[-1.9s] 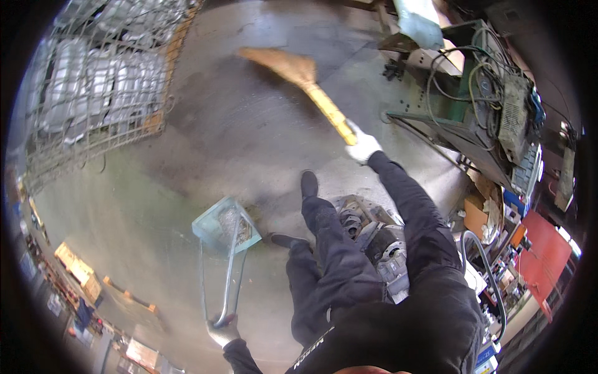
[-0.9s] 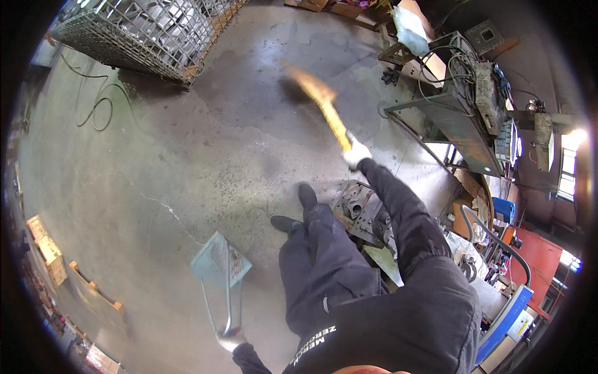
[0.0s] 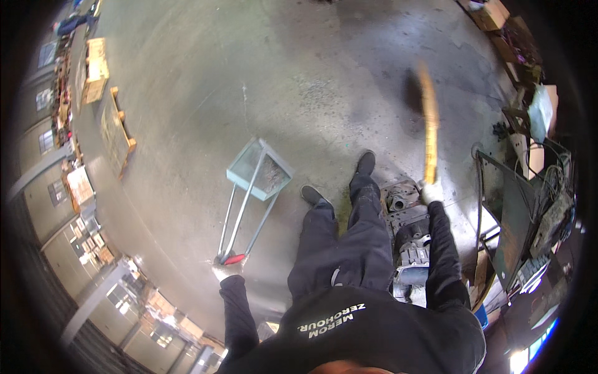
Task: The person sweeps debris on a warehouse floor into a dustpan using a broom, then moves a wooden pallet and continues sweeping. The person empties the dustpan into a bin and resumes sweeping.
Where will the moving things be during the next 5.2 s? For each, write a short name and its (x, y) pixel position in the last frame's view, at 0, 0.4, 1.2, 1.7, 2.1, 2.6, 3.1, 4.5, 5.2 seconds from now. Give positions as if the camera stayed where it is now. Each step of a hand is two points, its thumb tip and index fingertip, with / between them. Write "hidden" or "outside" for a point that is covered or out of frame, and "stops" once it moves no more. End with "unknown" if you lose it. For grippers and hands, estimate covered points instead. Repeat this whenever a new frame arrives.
straw hand broom: (431, 122) (349, 142) (325, 89) (311, 74) (314, 30) (231, 159) (276, 113) (207, 251) (272, 258)
long-handled light blue dustpan: (257, 180) (251, 189) (231, 251) (248, 210) (240, 181) (236, 220) (257, 257) (281, 280) (273, 294)
left hand: (217, 256)/(221, 254) (214, 263)/(218, 263) (224, 295)/(229, 294) (244, 270)/(244, 272) (227, 258)/(232, 257) (240, 282)/(244, 278) (274, 298)/(277, 295) (304, 308)/(305, 306) (289, 331)/(295, 329)
right hand: (420, 182)/(433, 171) (330, 193)/(348, 181) (319, 135)/(330, 124) (340, 133)/(350, 112) (311, 61)/(319, 56) (274, 178)/(271, 163) (297, 143)/(300, 143) (222, 253)/(224, 252) (263, 240)/(262, 234)

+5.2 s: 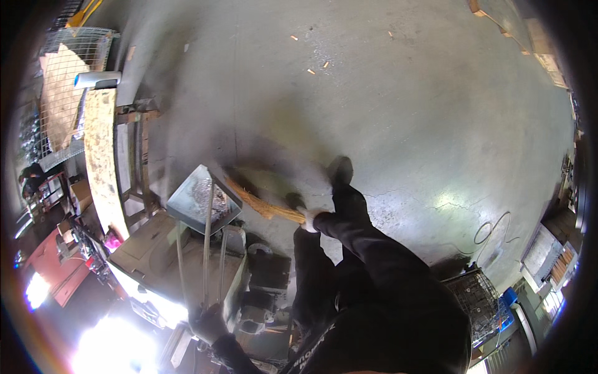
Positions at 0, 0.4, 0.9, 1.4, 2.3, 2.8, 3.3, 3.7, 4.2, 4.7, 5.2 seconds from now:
straw hand broom: (265, 207) (339, 106) (436, 160) (409, 143) (295, 48) (198, 147) (313, 5) (208, 38) outside (176, 12) outside
long-handled light blue dustpan: (206, 210) (242, 195) (259, 186) (240, 176) (194, 164) (185, 191) (181, 143) (162, 79) (155, 55) (158, 58) (167, 3)
left hand: (203, 309)/(202, 305) (229, 290)/(222, 289) (217, 268)/(219, 266) (184, 252)/(189, 249) (169, 230)/(175, 227) (162, 260)/(168, 258) (142, 212)/(148, 214) (103, 156)/(110, 154) (106, 108)/(111, 111) (99, 100)/(101, 101) (109, 28)/(113, 29)
right hand: (303, 222)/(306, 208) (394, 124)/(393, 113) (423, 246)/(433, 238) (370, 145)/(370, 147) (284, 118)/(296, 108) (237, 149)/(234, 139) (356, 31)/(361, 21) (244, 55)/(247, 47) (337, 12)/(348, 7) (204, 11)/(205, 8) outside

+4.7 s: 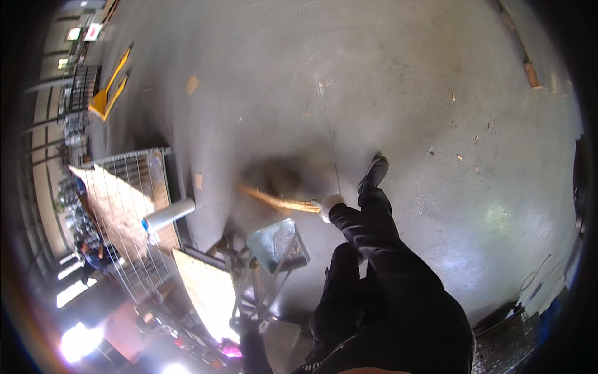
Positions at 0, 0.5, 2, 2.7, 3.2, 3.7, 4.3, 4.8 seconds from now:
straw hand broom: (280, 202) (439, 113) outside (513, 23) (516, 35) (526, 77) (543, 92) (533, 98)
long-handled light blue dustpan: (277, 252) (260, 186) outside outside outside outside (511, 15) (519, 30)
left hand: (238, 314)/(240, 313) (204, 246)/(212, 247) outside outside unknown
right hand: (320, 207)/(315, 196) (454, 171)/(460, 165) (448, 19)/(452, 24) (501, 21)/(501, 31) (507, 32)/(505, 40) (513, 49)/(512, 62) (532, 83)/(528, 89) (520, 65)/(516, 75)

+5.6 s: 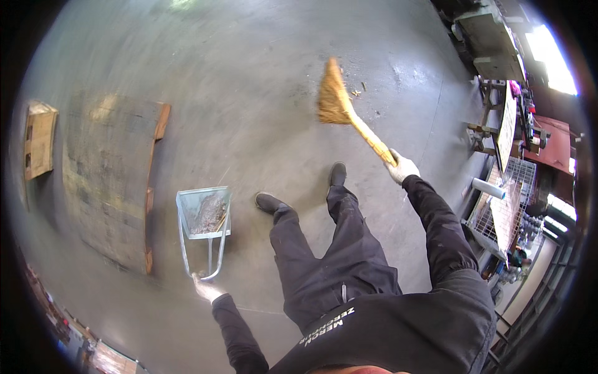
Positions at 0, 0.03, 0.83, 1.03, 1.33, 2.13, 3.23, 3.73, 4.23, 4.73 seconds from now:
straw hand broom: (346, 109) (344, 113) (397, 104) (377, 79) (330, 43) (422, 60) (415, 112) (421, 143) (401, 121) (390, 122)
long-handled light blue dustpan: (204, 218) (204, 216) (301, 154) (326, 137) (339, 129) (357, 96) (375, 92) (366, 95) (366, 99) (365, 103)
left hand: (193, 275)/(200, 274) (192, 275)/(199, 274) (262, 212)/(268, 213) (285, 194)/(291, 196) (304, 177)/(312, 181) (342, 105)/(333, 115) (371, 85)/(357, 90) (365, 87)/(348, 92) (359, 87)/(346, 91) (358, 86)/(344, 91)
right hand: (383, 162)/(389, 150) (384, 166)/(389, 153) (439, 138)/(437, 127) (422, 121)/(418, 110) (355, 72)/(351, 68) (431, 93)/(436, 89) (412, 150)/(418, 138) (410, 181)/(419, 172) (387, 164)/(398, 156) (403, 174)/(402, 155)

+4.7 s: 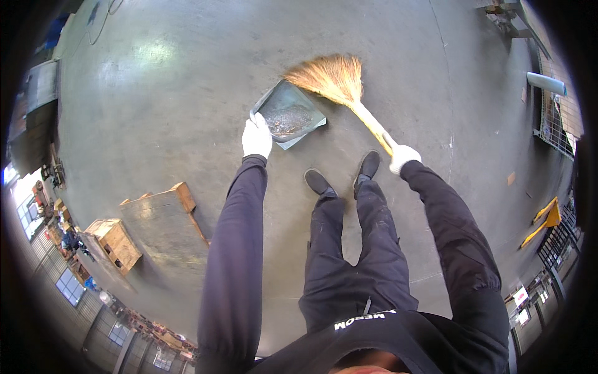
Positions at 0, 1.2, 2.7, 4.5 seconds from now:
straw hand broom: (350, 97) (379, 125) (331, 140) (438, 154)
long-handled light blue dustpan: (288, 115) (275, 136) (253, 179) (191, 199)
left hand: (259, 114)/(257, 123) (245, 138)/(244, 145) (222, 201)/(225, 204) (174, 226)/(189, 217)
right hand: (398, 157)/(388, 130) (381, 202)/(392, 173) (369, 214)/(366, 185) (446, 212)/(448, 195)

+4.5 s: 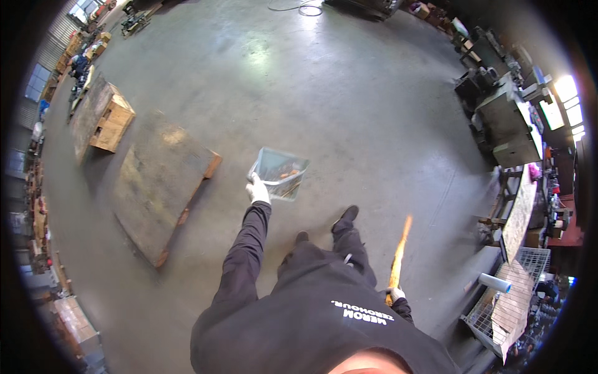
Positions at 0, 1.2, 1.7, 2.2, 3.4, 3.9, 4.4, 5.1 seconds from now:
straw hand broom: (398, 257) (380, 103) (327, 54) (285, 0) outside outside outside outside
long-handled light blue dustpan: (279, 174) (251, 77) (228, 54) (202, 47) (167, 16) outside outside outside
left hand: (254, 173)/(258, 179) (225, 84)/(231, 86) (199, 70)/(204, 70) (192, 48)/(198, 56) (156, 21)/(157, 21) (147, 4)/(149, 4) outside outside
right hand: (386, 290)/(391, 283) (387, 129)/(389, 132) (342, 62)/(344, 63) (305, 6)/(306, 5) outside outside outside outside

